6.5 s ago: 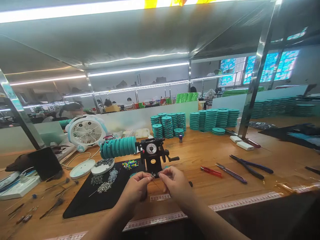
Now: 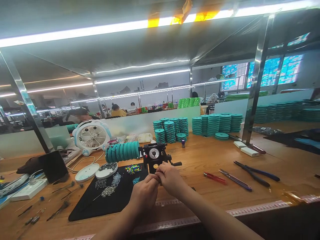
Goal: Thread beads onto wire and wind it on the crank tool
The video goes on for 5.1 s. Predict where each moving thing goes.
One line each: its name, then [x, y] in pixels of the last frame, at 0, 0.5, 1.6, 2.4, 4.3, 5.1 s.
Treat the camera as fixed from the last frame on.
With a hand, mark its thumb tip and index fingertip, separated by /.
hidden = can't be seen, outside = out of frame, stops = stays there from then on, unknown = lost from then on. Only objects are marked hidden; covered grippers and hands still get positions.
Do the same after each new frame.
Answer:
left hand: [159, 185]/[162, 190] [158, 183]/[156, 185] [157, 182]/[159, 186] unknown
right hand: [160, 171]/[159, 177] [161, 182]/[157, 187] [161, 175]/[159, 181] [159, 185]/[159, 192] [159, 179]/[159, 185] [164, 182]/[162, 191]

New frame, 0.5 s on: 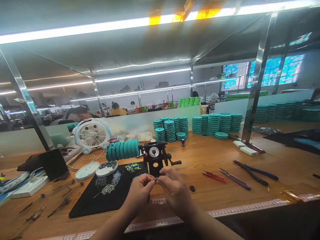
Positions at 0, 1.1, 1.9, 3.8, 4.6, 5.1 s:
thin wire with small beads: [157, 179] [156, 176] [156, 181] [158, 180] [161, 183] [160, 188]
right hand: [161, 180]/[156, 185] [160, 173]/[158, 179] [159, 184]/[159, 190] [159, 177]/[158, 184] [163, 181]/[161, 189] [164, 186]/[163, 193]

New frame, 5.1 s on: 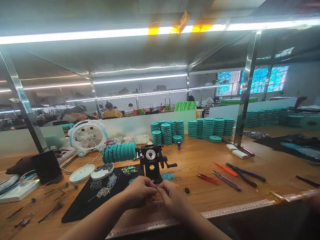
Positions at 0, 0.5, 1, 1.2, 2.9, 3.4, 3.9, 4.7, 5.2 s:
thin wire with small beads: [157, 189] [155, 190] [151, 213] [149, 226] hidden hidden [155, 220] [153, 194] [152, 193]
left hand: [156, 193]/[156, 192] [156, 193]/[150, 194] [151, 227]/[145, 224] outside unknown
right hand: [160, 188]/[159, 194] [159, 188]/[159, 194] [154, 203]/[158, 210] [152, 216]/[157, 222] unknown

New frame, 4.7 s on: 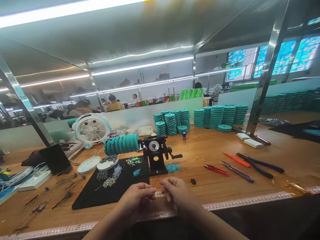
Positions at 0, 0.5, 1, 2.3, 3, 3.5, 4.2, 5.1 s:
left hand: [158, 190]/[153, 194] [157, 188]/[152, 191] [158, 190]/[153, 194] [160, 193]/[156, 195] [157, 188]/[153, 191] [156, 192]/[151, 193] [151, 196]/[152, 197] [156, 192]/[155, 191]
right hand: [161, 180]/[163, 190] [156, 178]/[157, 183] [158, 178]/[160, 188] [157, 187]/[162, 191] [160, 180]/[162, 185] [175, 183]/[176, 188] [186, 187]/[186, 193] [172, 183]/[173, 191]

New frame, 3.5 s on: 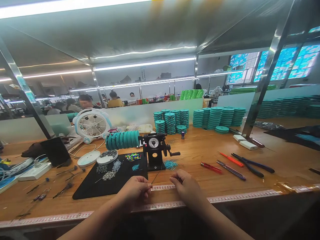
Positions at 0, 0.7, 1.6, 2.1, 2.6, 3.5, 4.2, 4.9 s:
right hand: [172, 177]/[173, 182] [182, 182]/[182, 187] [170, 177]/[170, 184] [158, 194]/[160, 201] [160, 195]/[156, 203] [168, 182]/[169, 189] [176, 177]/[178, 184] [171, 173]/[171, 179]

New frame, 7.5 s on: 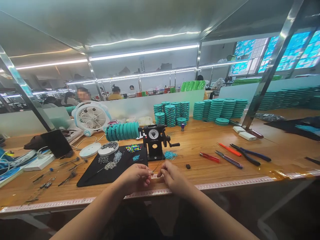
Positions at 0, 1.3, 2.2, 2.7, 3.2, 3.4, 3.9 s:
thin wire with small beads: [155, 171] [155, 173] [148, 164] [147, 155] [147, 155] [148, 156] [150, 157]
left hand: [155, 173]/[150, 174] [156, 176]/[152, 178] [149, 166]/[147, 172] [146, 158]/[148, 166] [147, 159]/[147, 167] [144, 164]/[150, 168] [152, 160]/[155, 165]
right hand: [162, 169]/[161, 175] [156, 171]/[159, 178] [156, 167]/[149, 171] [151, 155]/[146, 158] [149, 152]/[147, 158] [148, 152]/[148, 155] [148, 157]/[147, 160]

